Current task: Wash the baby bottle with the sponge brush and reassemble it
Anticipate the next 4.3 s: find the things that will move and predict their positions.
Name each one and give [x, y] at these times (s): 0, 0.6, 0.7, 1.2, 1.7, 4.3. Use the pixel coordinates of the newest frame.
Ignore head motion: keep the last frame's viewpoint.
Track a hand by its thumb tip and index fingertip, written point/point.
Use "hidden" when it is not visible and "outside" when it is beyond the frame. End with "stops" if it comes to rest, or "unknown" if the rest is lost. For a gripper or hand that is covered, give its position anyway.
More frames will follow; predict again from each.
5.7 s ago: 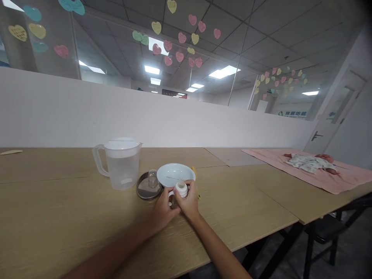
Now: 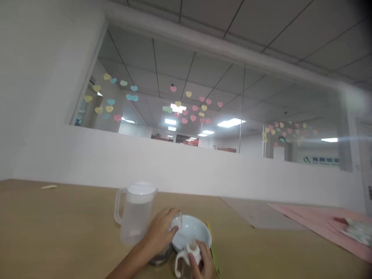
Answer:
clear baby bottle with white handles: [187, 267] [195, 267] [193, 267] [193, 263] [192, 259] [193, 264]
clear dome bottle cap: [177, 222] [198, 233] [197, 237] [196, 239] [194, 241] [218, 238]
white bottle collar ring: [193, 253] [200, 249] [200, 250] [196, 246] [194, 247] [196, 250]
left hand: [176, 226]/[182, 212] [198, 237]/[197, 222] [199, 241]/[199, 226] [199, 248]/[201, 229] [197, 250]/[193, 229] [197, 269]/[192, 241]
right hand: [192, 252]/[192, 242] [194, 250]/[200, 236] [194, 250]/[200, 235] [191, 256]/[203, 232] [191, 256]/[201, 232] [210, 248]/[223, 232]

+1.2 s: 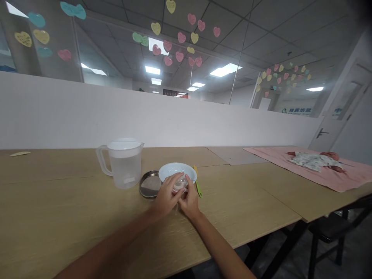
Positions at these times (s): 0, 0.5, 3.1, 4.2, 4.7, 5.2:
clear dome bottle cap: [180, 182] [178, 184] [199, 179] hidden hidden [174, 179]
left hand: [182, 188]/[184, 174] [181, 189]/[177, 175] [181, 200]/[177, 183] [180, 199]/[176, 183] [180, 199]/[176, 183] [183, 202]/[176, 182]
right hand: [176, 193]/[186, 176] [175, 193]/[184, 176] [192, 186]/[204, 174] [186, 181]/[180, 178] [186, 181]/[181, 189] [178, 191]/[180, 187]

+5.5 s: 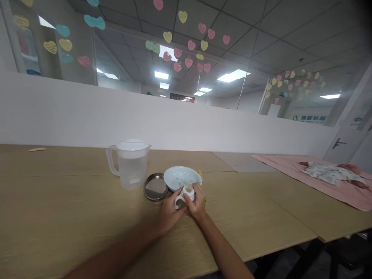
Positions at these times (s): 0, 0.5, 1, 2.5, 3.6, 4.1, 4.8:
white bottle collar ring: [188, 192] [188, 192] [188, 192] [192, 173] [197, 173] [196, 178] [197, 172]
translucent bottle nipple: [189, 187] [190, 186] [189, 186] [192, 167] [195, 169] stops
right hand: [186, 193]/[188, 191] [188, 192]/[185, 187] [197, 187]/[191, 180] [192, 174]/[195, 168] [193, 175]/[198, 171] [191, 175]/[194, 176] [195, 173]/[197, 170]

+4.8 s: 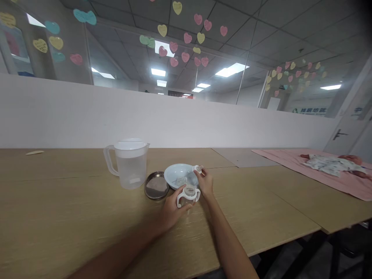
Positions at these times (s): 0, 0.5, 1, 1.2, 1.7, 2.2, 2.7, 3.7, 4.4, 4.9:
white bottle collar ring: [198, 170] [200, 168] [200, 171] [198, 172] [196, 176] [188, 179] stops
clear plastic pitcher with white lid: [131, 164] [131, 164] [131, 164] [131, 164] [131, 164] [131, 164] [130, 161] [149, 149] [155, 151] [156, 151]
left hand: [191, 206]/[187, 185] [190, 206]/[187, 185] [191, 206]/[187, 186] [191, 206]/[187, 186] [191, 206]/[187, 185] [189, 203]/[184, 181] [144, 146]/[111, 147] [159, 158]/[147, 138] [162, 162]/[168, 145] [168, 161]/[167, 140]
right hand: [196, 171]/[197, 167] [198, 169]/[202, 170] [198, 174]/[197, 165] [198, 176]/[197, 164] [194, 177]/[197, 170] [196, 177]/[197, 170] [219, 182]/[218, 180] [215, 183]/[215, 181] [216, 183]/[219, 179] [216, 183]/[219, 179]

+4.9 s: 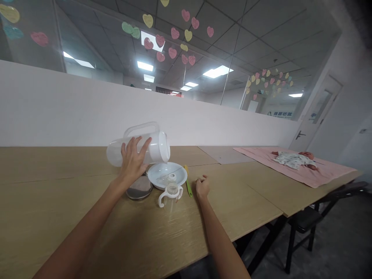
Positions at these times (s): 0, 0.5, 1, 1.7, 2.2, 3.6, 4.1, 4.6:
clear plastic pitcher with white lid: [139, 150] [154, 155] [144, 147] [116, 155] [113, 161] stops
yellow sponge brush with green handle: [188, 181] [188, 181] [188, 181] [188, 181] [188, 181] [187, 177] [197, 174] [188, 169]
left hand: [151, 161]/[150, 139] [155, 168]/[160, 145] [151, 163]/[147, 137] [130, 157]/[95, 145] [129, 161]/[94, 151] [168, 180]/[167, 183] [163, 179]/[160, 178] [155, 173]/[155, 172]
right hand: [200, 180]/[203, 176] [199, 180]/[202, 176] [199, 180]/[201, 176] [198, 181]/[198, 178] [197, 181]/[195, 180] [187, 183]/[188, 185] [198, 180]/[196, 182] [196, 173]/[193, 179]

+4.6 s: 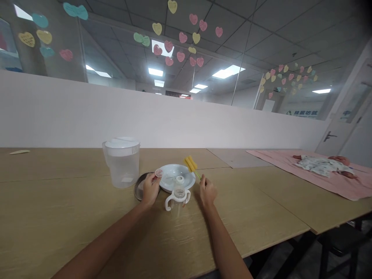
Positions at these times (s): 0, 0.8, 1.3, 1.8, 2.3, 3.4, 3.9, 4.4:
clear dome bottle cap: [169, 181] hidden hidden hidden hidden [168, 171] [172, 176] [174, 173]
translucent bottle nipple: [159, 173] [166, 162] [172, 164] [151, 171] hidden hidden hidden hidden
yellow sponge brush with green handle: [195, 172] [185, 181] [186, 182] [192, 178] [191, 176] [191, 178] [186, 183] [188, 181]
left hand: [161, 175]/[162, 174] [170, 165]/[172, 165] [174, 168]/[176, 167] [148, 173]/[150, 174] [156, 175]/[157, 177] [170, 177]/[172, 160] [178, 181]/[179, 167] [178, 175]/[180, 166]
right hand: [204, 177]/[201, 182] [195, 180]/[194, 190] [198, 180]/[197, 188] [202, 178]/[200, 186] [202, 178]/[200, 186] [200, 178]/[198, 187] stops

